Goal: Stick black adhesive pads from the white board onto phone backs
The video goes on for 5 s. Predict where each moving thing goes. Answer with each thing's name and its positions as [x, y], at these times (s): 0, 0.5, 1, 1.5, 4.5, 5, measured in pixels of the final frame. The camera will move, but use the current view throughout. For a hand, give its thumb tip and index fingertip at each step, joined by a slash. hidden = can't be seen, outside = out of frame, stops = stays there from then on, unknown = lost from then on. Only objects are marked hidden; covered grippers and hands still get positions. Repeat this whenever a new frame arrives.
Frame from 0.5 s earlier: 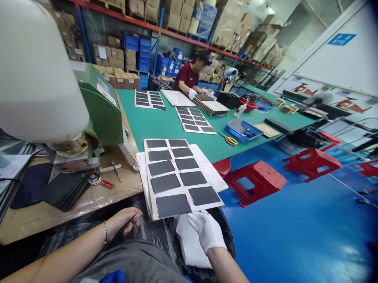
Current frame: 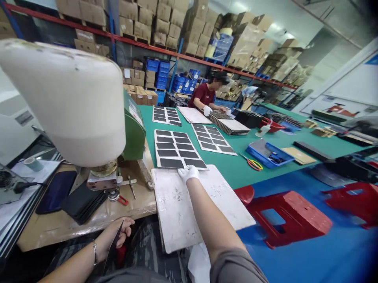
white board loaded with ten black pads: [180, 176] [160, 146] stops
black phone back panel: [114, 245] [112, 244] [87, 242] [101, 232] [38, 214] outside
left hand: [131, 222]/[134, 224] [129, 217]/[126, 223] [105, 207]/[104, 210] [103, 227]/[108, 240] unknown

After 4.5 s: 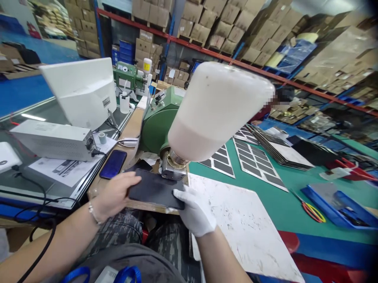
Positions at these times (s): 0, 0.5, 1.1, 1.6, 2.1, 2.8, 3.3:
black phone back panel: [156, 189] [134, 209] [175, 215] [157, 218] [182, 201] [202, 188] [202, 188]
black phone back panel: hidden hidden hidden hidden hidden [135, 237] [132, 249]
right hand: [174, 190]/[167, 184] [150, 204]/[151, 193] [174, 199]/[169, 191] [155, 212]/[150, 203] unknown

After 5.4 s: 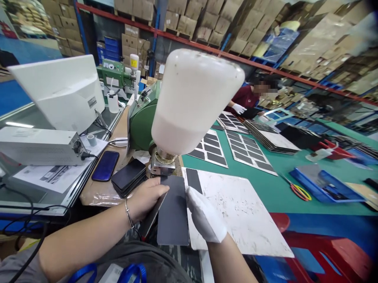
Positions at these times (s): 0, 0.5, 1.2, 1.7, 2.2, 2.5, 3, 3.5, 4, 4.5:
black phone back panel: [173, 211] [118, 215] [183, 192] [109, 189] [157, 219] [177, 210] [122, 206] [211, 186] [208, 183] [208, 183]
black phone back panel: [152, 215] [146, 218] [137, 222] [127, 226] [117, 231] [124, 208] [44, 230] [110, 220] [144, 216] [184, 194]
left hand: [172, 188]/[173, 192] [119, 191]/[124, 185] [167, 184]/[164, 193] unknown

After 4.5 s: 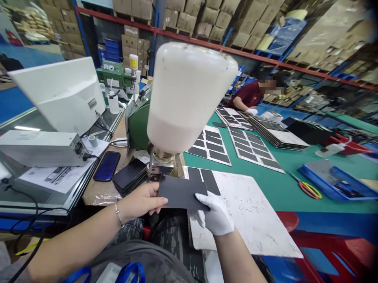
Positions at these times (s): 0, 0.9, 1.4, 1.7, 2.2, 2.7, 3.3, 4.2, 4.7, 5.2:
black phone back panel: [183, 193] [138, 199] [161, 210] [114, 213] [173, 197] [136, 186] [147, 223] [127, 208] [230, 185] [227, 187]
left hand: [167, 199]/[167, 197] [131, 197]/[132, 184] unknown
right hand: [196, 192]/[204, 220] [170, 191]/[154, 185] [174, 180]/[160, 174] [125, 190]/[123, 190] [187, 193]/[186, 188] [154, 186]/[149, 179] [149, 217]/[150, 208] [130, 201]/[125, 187] [227, 178]/[228, 174] [217, 176]/[222, 171]

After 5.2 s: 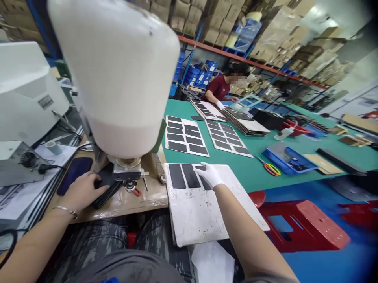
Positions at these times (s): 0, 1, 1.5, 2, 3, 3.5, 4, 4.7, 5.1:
black phone back panel: [106, 181] [137, 205] [111, 196] [92, 207] [84, 217] [143, 217] [72, 242] [150, 194] [54, 210]
left hand: [108, 185]/[101, 181] [118, 221]/[123, 192] [91, 203]/[93, 199] [79, 221]/[85, 210] unknown
right hand: [195, 169]/[200, 163] [151, 201]/[146, 212] [130, 189]/[136, 216] [112, 204]/[111, 215] [132, 192]/[118, 201] [152, 192]/[144, 183] unknown

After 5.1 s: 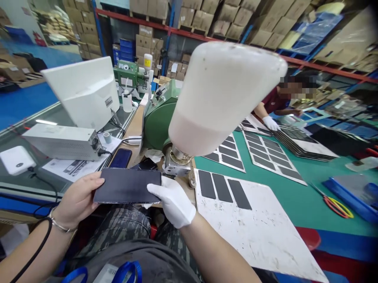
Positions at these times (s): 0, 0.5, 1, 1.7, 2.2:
black phone back panel: [128, 186] [166, 221] [166, 209] [235, 196] [259, 199]
left hand: [113, 180]/[106, 189] [162, 200]/[165, 207] [146, 179]/[161, 177] [144, 183]/[152, 180] [153, 181]/[152, 177]
right hand: [147, 186]/[142, 180] [165, 219]/[165, 209] [166, 192]/[162, 183] [230, 193]/[229, 182] [255, 186]/[268, 185]

